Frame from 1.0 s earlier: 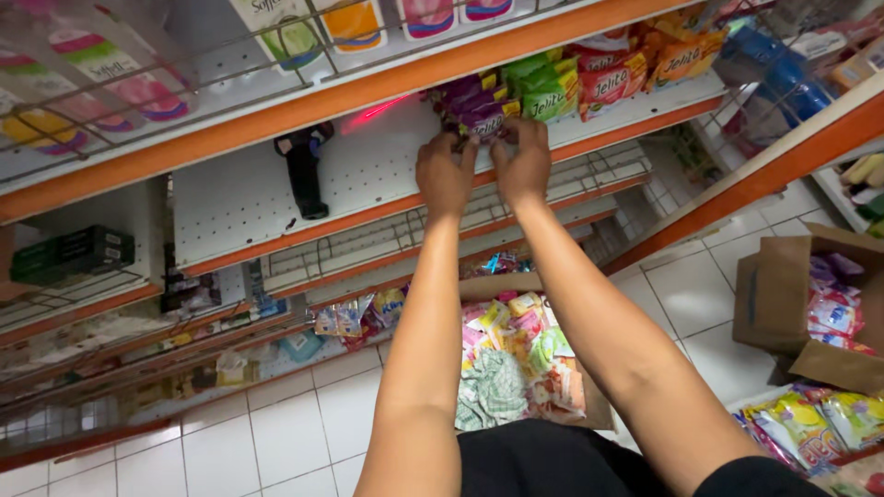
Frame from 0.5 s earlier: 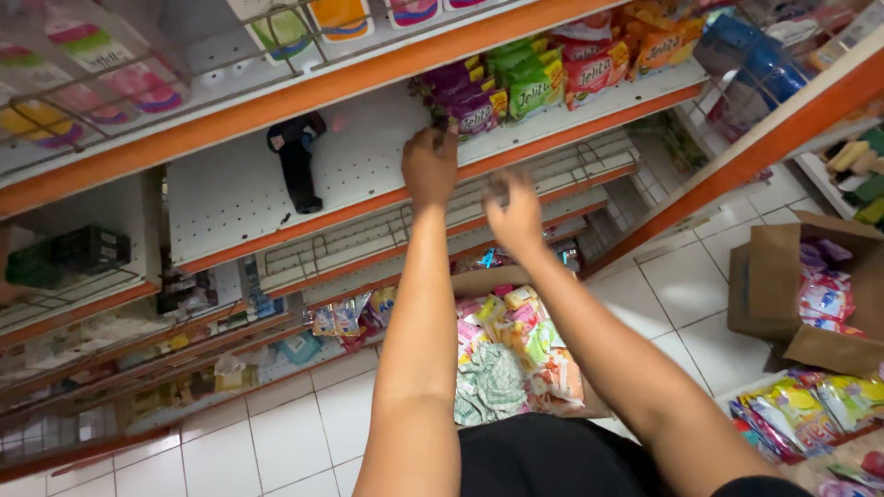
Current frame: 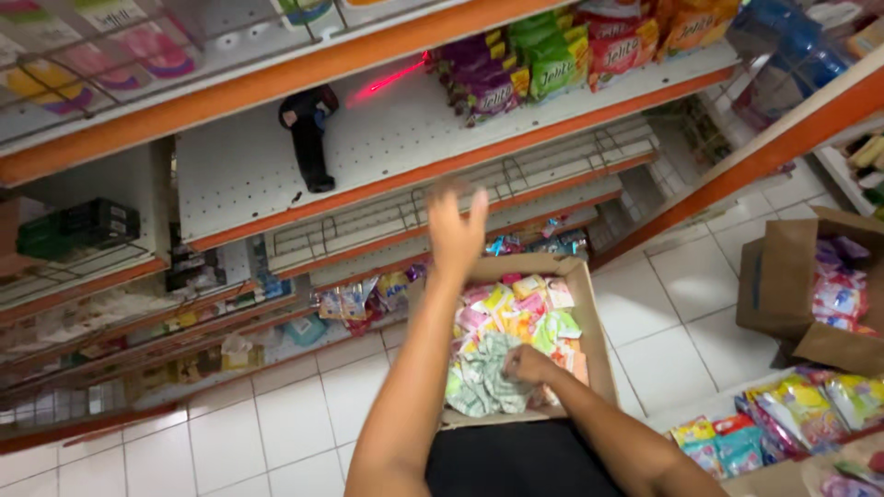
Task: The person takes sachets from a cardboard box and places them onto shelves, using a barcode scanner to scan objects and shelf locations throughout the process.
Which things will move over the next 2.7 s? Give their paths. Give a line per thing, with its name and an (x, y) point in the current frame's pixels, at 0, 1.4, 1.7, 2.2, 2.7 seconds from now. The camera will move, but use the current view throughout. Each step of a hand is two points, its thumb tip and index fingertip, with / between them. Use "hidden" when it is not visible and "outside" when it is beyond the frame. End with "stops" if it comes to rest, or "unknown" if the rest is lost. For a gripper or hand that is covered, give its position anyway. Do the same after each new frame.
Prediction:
green and white checked cloth: (488, 376) (664, 406) (696, 419) (687, 378) (513, 391)
left hand: (480, 200)/(465, 190) (511, 379)/(500, 383) (527, 380)/(501, 383) (539, 387)/(527, 380) (533, 377)/(526, 339)
right hand: (501, 371)/(503, 369) (727, 394)/(720, 399) (771, 438)/(776, 444) (721, 377)/(722, 374) (512, 390)/(510, 347)

